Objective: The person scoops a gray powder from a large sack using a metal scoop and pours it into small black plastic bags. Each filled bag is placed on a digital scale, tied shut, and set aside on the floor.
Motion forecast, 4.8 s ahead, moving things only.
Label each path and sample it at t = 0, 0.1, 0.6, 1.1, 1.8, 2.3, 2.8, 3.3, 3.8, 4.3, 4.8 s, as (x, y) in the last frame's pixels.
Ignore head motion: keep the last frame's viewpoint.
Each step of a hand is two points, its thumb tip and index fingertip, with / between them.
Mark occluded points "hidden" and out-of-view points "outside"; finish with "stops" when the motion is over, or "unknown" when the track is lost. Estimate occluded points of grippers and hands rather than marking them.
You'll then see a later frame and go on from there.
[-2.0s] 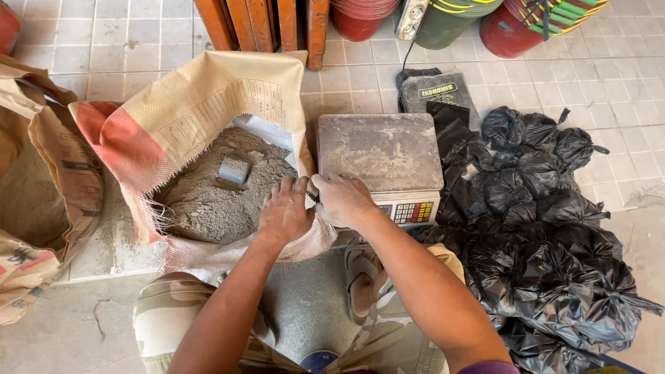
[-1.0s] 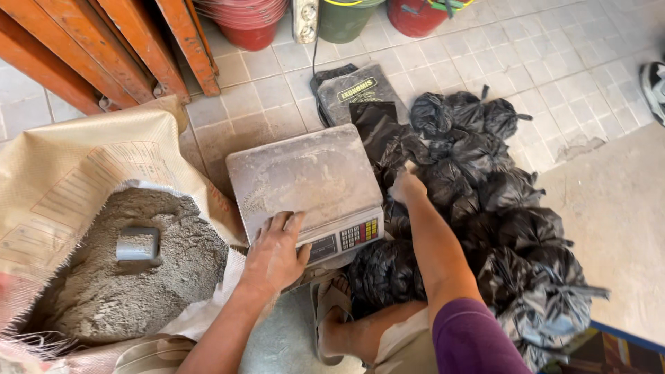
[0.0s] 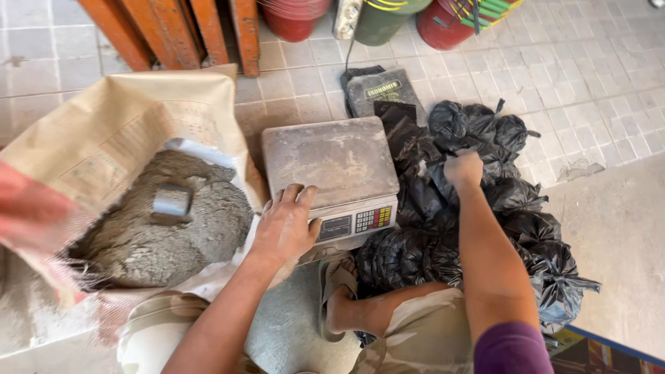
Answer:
small black plastic bag: (441, 177) (432, 161) (201, 246) (149, 209) (138, 207) (164, 244) (151, 243) (147, 279) (136, 302) (146, 293) (141, 294)
gray cylindrical scoop: (171, 202) (171, 202) (171, 202) (171, 202) (171, 202) (171, 202) (171, 202) (171, 202) (172, 207) (168, 200) (228, 190)
left hand: (318, 224)/(315, 191) (311, 223)/(307, 193) (186, 201)/(203, 194) (184, 224)/(180, 211) (105, 210)/(114, 210) (163, 233)/(132, 188) (158, 205)/(159, 213) (171, 284)/(162, 269) (132, 296)/(130, 277) (132, 292)/(138, 281) (122, 281)/(127, 273)
right hand: (450, 158)/(455, 156) (436, 146)/(441, 142) (223, 196)/(213, 177) (175, 181)/(179, 159) (212, 164)/(206, 152) (196, 223)/(182, 206) (192, 192)/(177, 195) (188, 275)/(191, 250) (149, 192)/(187, 175) (174, 214)/(166, 180) (224, 205)/(235, 172)

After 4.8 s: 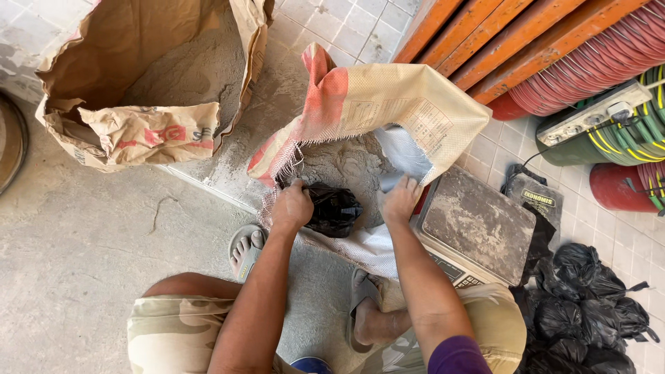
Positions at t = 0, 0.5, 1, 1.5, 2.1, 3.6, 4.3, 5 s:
small black plastic bag: (331, 210) (320, 207) (326, 199) (321, 202) (307, 206) (318, 203) (299, 205) (312, 200)
gray cylindrical scoop: (390, 184) (371, 188) (360, 184) (340, 182) (322, 188) (346, 184) (312, 190) (375, 201)
left hand: (306, 190)/(305, 187) (293, 186)/(298, 188) (305, 192)/(311, 177) (308, 190)/(309, 168) (295, 196)/(296, 174) (302, 194)/(305, 173) (297, 185)/(299, 161) (293, 187)/(301, 163)
right hand: (378, 191)/(406, 175) (357, 190)/(379, 189) (363, 181)/(372, 185) (345, 181)/(355, 178) (327, 202)/(325, 184) (353, 182)/(360, 184) (310, 206)/(327, 176) (362, 203)/(390, 200)

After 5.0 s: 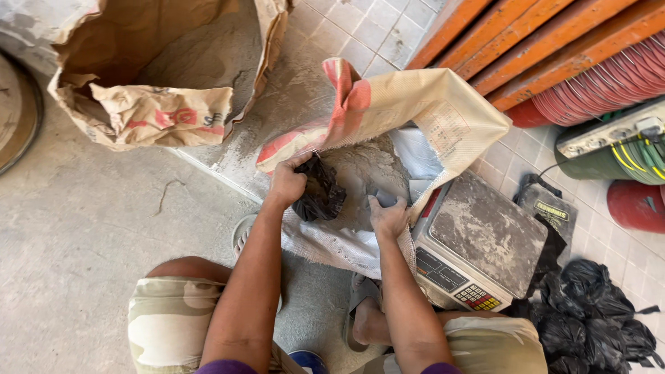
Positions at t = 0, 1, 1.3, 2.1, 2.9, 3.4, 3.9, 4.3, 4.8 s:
small black plastic bag: (320, 192) (321, 192) (313, 198) (316, 196) (322, 194) (359, 184) (361, 213) (350, 222) (362, 218)
gray cylindrical scoop: (383, 198) (360, 170) (337, 177) (364, 197) hidden hidden hidden (381, 192) (396, 175)
left hand: (302, 177)/(312, 154) (308, 178)/(320, 156) (301, 176)/(310, 152) (297, 175)/(308, 153) (289, 160)/(290, 159) (355, 151)/(355, 134) (347, 183)/(348, 169) (336, 211)/(336, 198) (347, 207)/(348, 192)
right hand: (370, 199)/(398, 198) (366, 169)/(377, 175) (326, 185)/(355, 167) (361, 189)/(375, 191) (355, 179)/(354, 179) (405, 164)/(406, 161) (394, 199)/(397, 192) (369, 190)/(382, 188) (381, 180)/(407, 176)

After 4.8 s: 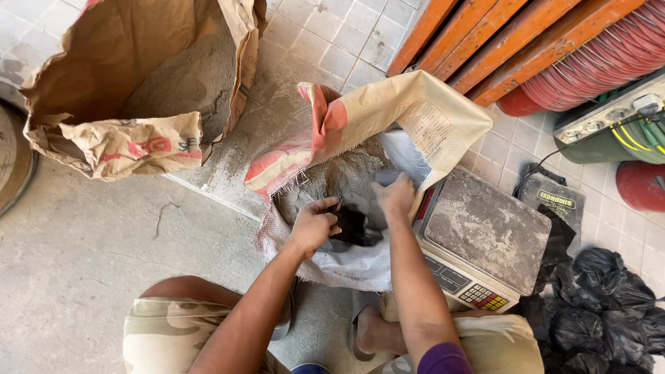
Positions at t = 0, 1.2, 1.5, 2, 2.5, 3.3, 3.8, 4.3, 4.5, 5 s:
small black plastic bag: (351, 226) (342, 225) (331, 227) (322, 230) (334, 228) (360, 208) (418, 218) (537, 242) (543, 243) (515, 243)
gray cylindrical scoop: (386, 179) (371, 184) (356, 197) (337, 207) (371, 191) hidden hidden (368, 186) stops
left hand: (334, 217)/(336, 201) (333, 187)/(330, 174) (331, 174)/(329, 167) (329, 171)/(327, 165) (324, 180)/(321, 171) (348, 179)/(347, 163) (436, 167)/(435, 150) (565, 193)/(565, 179) (558, 201)/(561, 190) (527, 222)/(515, 196)
right hand: (370, 185)/(397, 178) (376, 180)/(385, 183) (355, 201)/(384, 188) (333, 220)/(343, 204) (374, 187)/(391, 193) (390, 193)/(388, 195) (471, 191)/(469, 184) (595, 234)/(593, 226) (592, 238)/(589, 232) (544, 241)/(567, 239)

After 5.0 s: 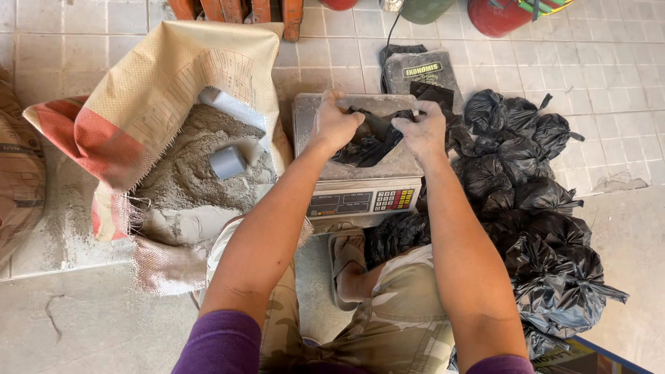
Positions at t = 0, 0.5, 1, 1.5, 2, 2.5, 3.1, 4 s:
small black plastic bag: (369, 138) (369, 139) (371, 139) (290, 154) (215, 227) (212, 222) (194, 225) (195, 246)
gray cylindrical scoop: (228, 162) (228, 162) (228, 162) (228, 162) (228, 162) (226, 156) (208, 170) (209, 192)
left hand: (359, 115)/(341, 95) (364, 118)/(355, 110) (361, 112)/(352, 109) (263, 120)/(265, 118) (178, 205)/(180, 203) (191, 218)/(196, 215) (177, 223)/(190, 222) (143, 211)/(163, 202)
right hand: (392, 122)/(413, 107) (381, 124)/(409, 110) (389, 126)/(400, 122) (314, 110)/(313, 109) (233, 184)/(240, 186) (208, 166)/(232, 141) (176, 181)/(207, 159) (193, 221)/(197, 180)

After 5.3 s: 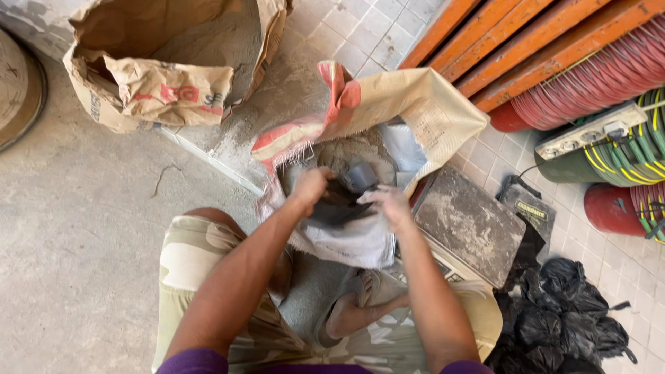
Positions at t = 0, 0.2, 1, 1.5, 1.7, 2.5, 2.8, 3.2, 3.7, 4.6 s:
small black plastic bag: (338, 204) (346, 201) (507, 220) (496, 233) (503, 232) (511, 230) (485, 205) (350, 204) stops
gray cylindrical scoop: (361, 176) (361, 176) (361, 176) (361, 176) (361, 176) (361, 176) (361, 176) (361, 176) (361, 172) (383, 141)
left hand: (336, 173)/(333, 178) (331, 158)/(341, 164) (520, 190)/(516, 193) (507, 214)/(499, 213) (512, 220)/(506, 216) (533, 213)/(524, 218) (494, 178)/(483, 184) (357, 168)/(349, 169) (344, 187)/(340, 187) (332, 170)/(332, 177)
right hand: (363, 196)/(369, 187) (372, 192)/(370, 191) (536, 221)/(535, 223) (513, 233)/(516, 238) (515, 234)/(521, 239) (531, 233)/(531, 234) (517, 196)/(512, 205) (386, 187)/(386, 193) (364, 160)/(387, 172) (376, 161)/(397, 134)

